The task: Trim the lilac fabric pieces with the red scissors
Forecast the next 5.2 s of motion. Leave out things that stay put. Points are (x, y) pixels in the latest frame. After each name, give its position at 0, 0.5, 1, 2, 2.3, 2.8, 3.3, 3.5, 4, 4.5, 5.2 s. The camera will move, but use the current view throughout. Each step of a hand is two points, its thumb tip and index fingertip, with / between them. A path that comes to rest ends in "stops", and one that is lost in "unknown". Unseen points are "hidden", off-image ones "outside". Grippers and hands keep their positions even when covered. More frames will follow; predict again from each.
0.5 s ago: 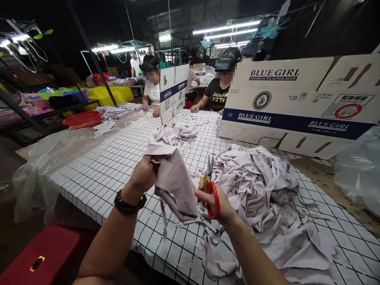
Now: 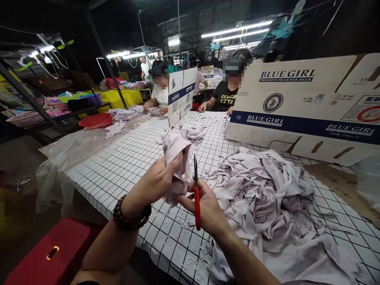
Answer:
red and yellow scissors: (197, 192) (259, 169) (302, 174) (220, 203) (237, 178) (214, 197) (208, 196) (223, 186) (228, 185) (207, 207) (223, 215)
lilac fabric piece with straps: (178, 165) (189, 169) (182, 181) (211, 192) (213, 183) (193, 196) (198, 191) (204, 189) (208, 189) (212, 198) (210, 197)
left hand: (183, 155)/(183, 172) (173, 148)/(173, 157) (144, 160)/(150, 154) (200, 222)/(192, 223) (172, 188)/(172, 202) (164, 214)/(159, 213) (175, 205)/(174, 211) (186, 217)/(187, 219) (199, 217)/(200, 226) (194, 212)/(197, 222) (198, 208)/(201, 217)
right hand: (176, 199)/(186, 190) (230, 171)/(238, 173) (263, 183)/(274, 182) (221, 206)/(221, 204) (221, 175)/(229, 180) (203, 203)/(209, 200) (203, 198)/(206, 197) (211, 189)/(216, 187) (218, 189)/(222, 185) (200, 221)/(202, 211) (210, 216)/(216, 213)

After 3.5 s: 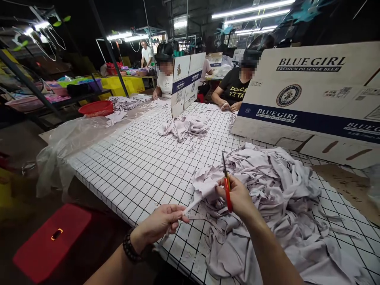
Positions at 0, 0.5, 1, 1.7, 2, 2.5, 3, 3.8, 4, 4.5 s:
red and yellow scissors: (227, 183) (232, 182) (209, 204) (225, 213) (231, 223) (243, 233) (236, 239) stops
lilac fabric piece with straps: (206, 185) (211, 185) (215, 195) (212, 194) (211, 202) (216, 198) stops
left hand: (187, 212)/(187, 214) (200, 215)/(200, 223) (196, 211)/(198, 220) (200, 207)/(203, 214) (195, 201)/(196, 208) (208, 204)/(211, 214) (214, 215)/(215, 227) (214, 214)/(218, 225) (213, 213)/(216, 224) (214, 213)/(215, 227)
right hand: (213, 186)/(219, 184) (221, 185)/(225, 182) (201, 218)/(203, 208) (211, 213)/(218, 210) (213, 219)/(222, 219) (221, 227)/(229, 226) (224, 238)/(238, 242) (226, 234)/(242, 242) (226, 234)/(242, 244) (224, 235)/(241, 247)

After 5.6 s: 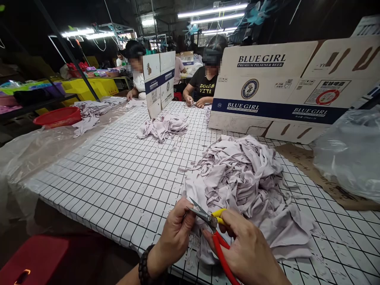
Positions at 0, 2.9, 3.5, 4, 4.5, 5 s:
red and yellow scissors: (216, 230) (260, 226) (248, 216) (238, 208) (254, 220) (253, 226)
lilac fabric piece with straps: (198, 194) (232, 155) (252, 160) (234, 178) (239, 178) (246, 184)
left hand: (193, 211)/(195, 224) (213, 154)/(212, 160) (236, 172)/(231, 177) (223, 218)/(219, 214) (235, 218)/(240, 227) (239, 218)/(246, 230)
right hand: (207, 229)/(223, 236) (241, 219)/(249, 227) unknown

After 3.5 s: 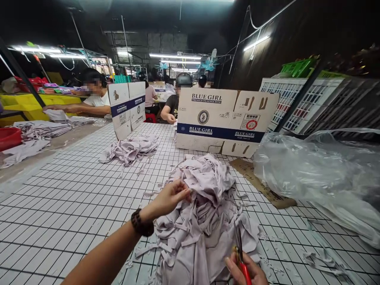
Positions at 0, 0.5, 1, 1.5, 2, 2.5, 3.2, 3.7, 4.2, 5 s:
red and yellow scissors: (204, 232) (196, 226) (209, 236) (208, 242) (217, 258) (213, 258) (211, 259) (233, 249) (203, 213) (253, 186)
lilac fabric piece with straps: (203, 177) (191, 196) (195, 195) (200, 200) (203, 205) (201, 205) (201, 206) (201, 210) (185, 215) (191, 209)
left hand: (192, 190)/(188, 195) (181, 241)/(179, 238) (189, 238)/(196, 247) (192, 237)/(200, 249) (195, 234)/(197, 251) (194, 236)/(195, 253) (192, 237)/(196, 252) (188, 233)/(192, 250) (161, 227)/(164, 244) (155, 227)/(149, 246)

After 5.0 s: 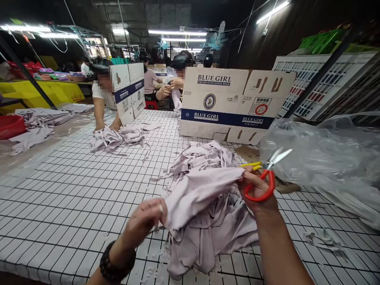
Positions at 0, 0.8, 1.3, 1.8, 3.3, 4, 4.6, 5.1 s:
red and yellow scissors: (264, 172) (353, 223) outside outside (255, 245) (255, 254) (252, 253) (251, 254)
lilac fabric piece with straps: (199, 192) (243, 217) (297, 246) (326, 254) (235, 192) (239, 194) stops
left hand: (164, 208)/(159, 225) (195, 176)/(198, 174) (217, 192)/(216, 186) (200, 238)/(197, 234) (239, 234)/(236, 244) (237, 228)/(236, 243) (235, 229)/(230, 242) (235, 227)/(235, 243)
right hand: (242, 172)/(248, 171) (305, 212)/(320, 213) unknown

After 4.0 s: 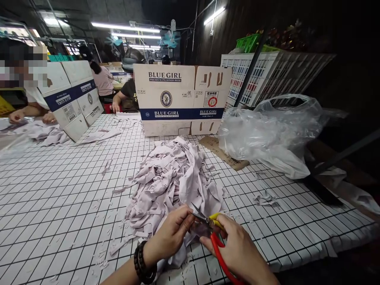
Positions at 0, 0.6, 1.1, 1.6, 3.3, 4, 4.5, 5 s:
red and yellow scissors: (214, 231) (211, 232) (211, 233) (226, 231) (197, 170) (202, 226) (186, 204) (183, 208)
lilac fabric piece with straps: (191, 184) (189, 184) (190, 184) (192, 190) (110, 149) stops
lilac fabric piece with straps: hidden hidden hidden hidden (177, 182) (174, 206) (172, 201) (169, 203)
left hand: (194, 215)/(195, 229) (193, 216)/(191, 230) (192, 215)/(195, 229) (189, 212)/(193, 224) (180, 179)/(188, 189) (175, 208)/(178, 214) (170, 201)/(174, 217) (170, 210)/(177, 218)
right hand: (204, 237)/(212, 233) (203, 235)/(213, 237) (204, 235)/(216, 243) (207, 223)/(218, 231) (184, 160)/(187, 164) (189, 222)/(189, 217) (173, 210)/(180, 199) (170, 211)/(176, 203)

